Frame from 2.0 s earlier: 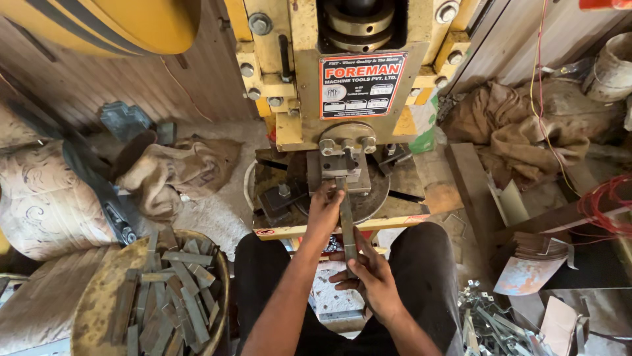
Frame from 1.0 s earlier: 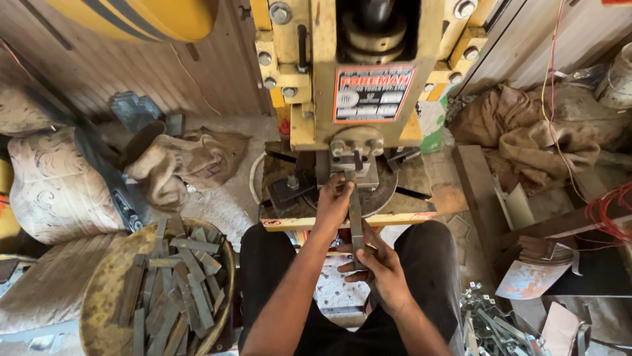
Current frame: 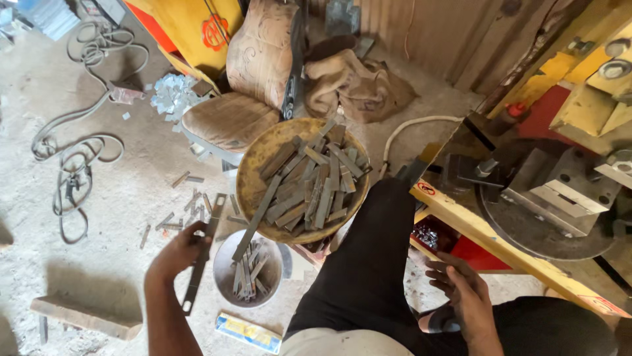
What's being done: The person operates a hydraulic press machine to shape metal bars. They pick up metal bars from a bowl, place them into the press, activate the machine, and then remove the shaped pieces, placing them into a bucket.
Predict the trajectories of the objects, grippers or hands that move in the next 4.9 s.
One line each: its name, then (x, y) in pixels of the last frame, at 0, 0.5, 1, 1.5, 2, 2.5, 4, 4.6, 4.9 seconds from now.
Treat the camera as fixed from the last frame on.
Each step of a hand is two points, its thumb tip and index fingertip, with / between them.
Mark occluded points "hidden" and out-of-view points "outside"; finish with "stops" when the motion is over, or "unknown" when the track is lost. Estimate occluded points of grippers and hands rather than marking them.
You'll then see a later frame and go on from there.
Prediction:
long flat metal bar: (256, 218) (272, 189) (289, 184) (498, 248) (523, 255) (518, 250) (519, 267) (520, 252) (518, 250)
left hand: (209, 241)/(208, 233) (265, 209)/(259, 200) (283, 200)/(282, 185) (496, 251)/(500, 239) (528, 233)/(524, 235) (536, 212)/(531, 213) (522, 255)/(519, 250) (538, 213)/(531, 212) (537, 211)/(532, 210)
right hand: (450, 267)/(440, 255) (457, 273)/(448, 260) (460, 277)/(455, 266) (482, 289)/(479, 273) (498, 295)/(509, 272) (501, 282)/(516, 260) (506, 294)/(513, 274) (497, 294)/(516, 268) (496, 291)/(513, 266)

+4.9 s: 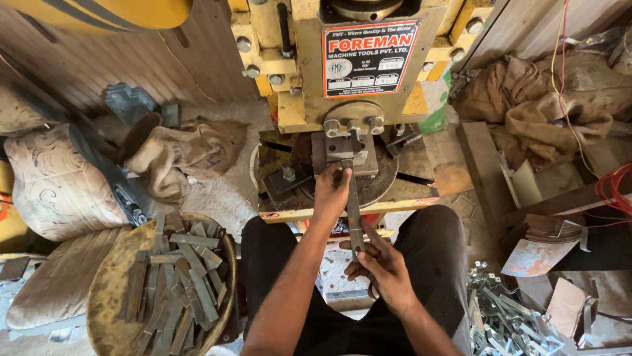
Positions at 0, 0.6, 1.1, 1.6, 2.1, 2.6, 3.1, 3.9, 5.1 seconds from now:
long flat metal bar: (354, 211) (355, 210) (312, 247) outside hidden hidden hidden hidden hidden
long flat metal bar: hidden hidden hidden hidden (151, 276) (183, 247) (359, 208) (354, 212) (366, 244)
left hand: (351, 169)/(350, 169) (351, 166)/(349, 173) (317, 230)/(313, 220) outside/(124, 352) (163, 263)/(149, 264) (199, 249)/(200, 244) (358, 211)/(363, 209) (350, 176)/(348, 168) (362, 209)/(366, 191)
right hand: (361, 254)/(363, 221) (363, 250)/(365, 217) (340, 289)/(330, 273) (323, 271)/(314, 263) (348, 261)/(344, 253) (351, 258)/(345, 241) (377, 252)/(372, 237) (359, 262)/(362, 230) (377, 270)/(365, 257)

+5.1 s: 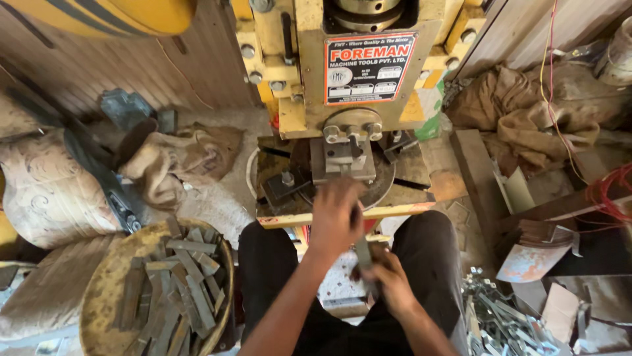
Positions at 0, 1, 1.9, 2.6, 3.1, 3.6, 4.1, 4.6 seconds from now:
long flat metal bar: (360, 242) (347, 207) (348, 209) (230, 316) hidden hidden hidden hidden
short flat metal bar: hidden hidden hidden hidden hidden (153, 294) (130, 299) (325, 215)
left hand: (356, 208)/(360, 190) (341, 173)/(338, 169) (341, 171)/(336, 166) (227, 289)/(214, 276) (150, 323)/(144, 314) (158, 289)/(153, 288) (136, 291)/(132, 295) (313, 199)/(314, 196)
right hand: (371, 269)/(359, 257) (357, 251)/(358, 221) (356, 244)/(349, 218) (325, 274)/(317, 267) (317, 276)/(309, 268) (336, 271)/(330, 264) (332, 270)/(327, 262) (338, 244)/(335, 233)

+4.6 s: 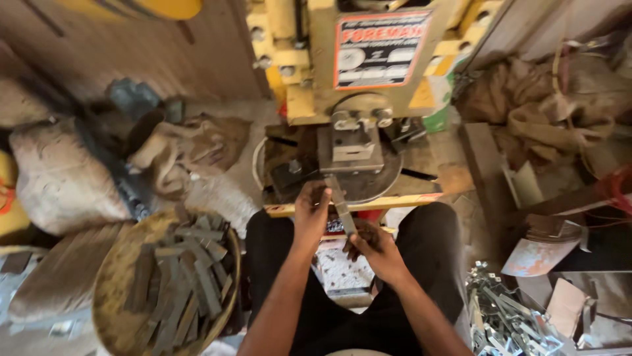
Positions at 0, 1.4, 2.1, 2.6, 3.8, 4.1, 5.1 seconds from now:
short flat metal bar: (341, 207) (351, 177) (352, 180) (367, 199) (352, 174) (352, 178) outside
left hand: (330, 190)/(330, 188) (348, 172)/(351, 172) (349, 168)/(352, 168) (344, 195)/(361, 200) (348, 169)/(347, 166) (348, 169)/(348, 166) outside
right hand: (353, 236)/(349, 226) (354, 188)/(356, 169) (352, 182)/(354, 179) (367, 182)/(366, 182) (356, 183)/(357, 165) (357, 182)/(357, 169) (310, 265)/(303, 263)

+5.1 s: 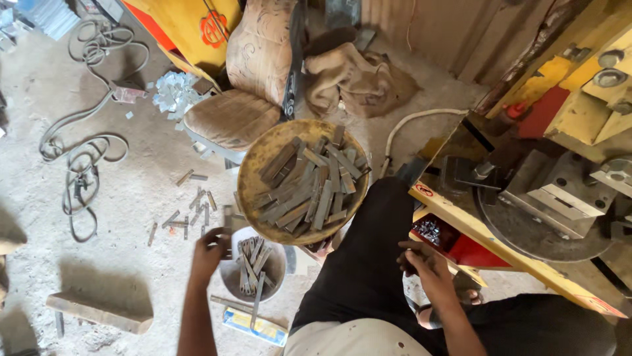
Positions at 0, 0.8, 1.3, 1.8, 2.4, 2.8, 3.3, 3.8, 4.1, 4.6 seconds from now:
short flat metal bar: hidden (312, 186) (376, 193) (469, 224) (513, 230) (507, 224) (509, 219) (506, 222) (505, 223) (506, 239)
left hand: (226, 237)/(228, 229) (316, 208)/(309, 191) (380, 203)/(381, 195) (479, 225)/(495, 226) (505, 239)/(522, 226) (512, 214)/(512, 215) (516, 209)/(518, 211) (515, 209)/(513, 215) (507, 211)/(507, 214) (502, 222)/(495, 235)
right hand: (408, 252)/(401, 245) (426, 258)/(419, 252) (456, 281)/(450, 273) (473, 265)/(475, 254) (510, 261)/(509, 255) (510, 239)/(519, 227) (511, 235)/(519, 221) (513, 232)/(519, 219) (511, 231)/(518, 219) (515, 222)/(507, 219)

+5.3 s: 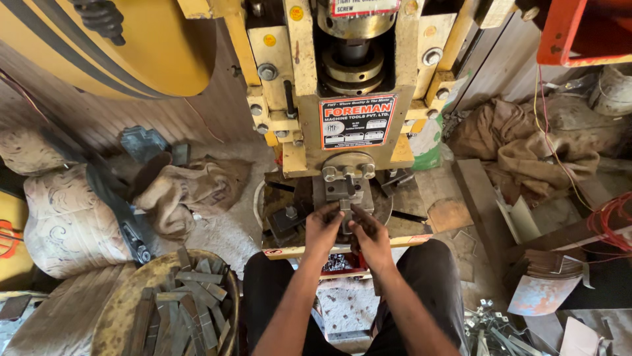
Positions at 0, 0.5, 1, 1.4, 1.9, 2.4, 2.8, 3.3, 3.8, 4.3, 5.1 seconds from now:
short flat metal bar: (346, 217) (345, 214) (346, 216) (353, 223) (193, 309) hidden hidden hidden hidden hidden hidden
short flat metal bar: hidden hidden hidden hidden hidden (200, 290) (190, 289) (318, 262) (353, 231) (343, 218) (344, 217)
left hand: (343, 213)/(341, 206) (342, 212)/(342, 206) (342, 211)/(343, 207) (349, 213)/(347, 208) (205, 317)/(208, 306) (217, 287)/(201, 304) (210, 308)/(205, 298) (331, 269)/(337, 267) (357, 242)/(356, 229) (343, 209)/(345, 209) (342, 207)/(344, 208)
right hand: (351, 224)/(351, 208) (352, 222)/(351, 206) (351, 222)/(350, 206) (358, 222)/(355, 212) (320, 274)/(314, 271) (319, 279)/(312, 277) (321, 280)/(315, 279) (358, 269)/(347, 264) (362, 254)/(363, 243) (348, 223)/(348, 210) (347, 219)/(348, 215)

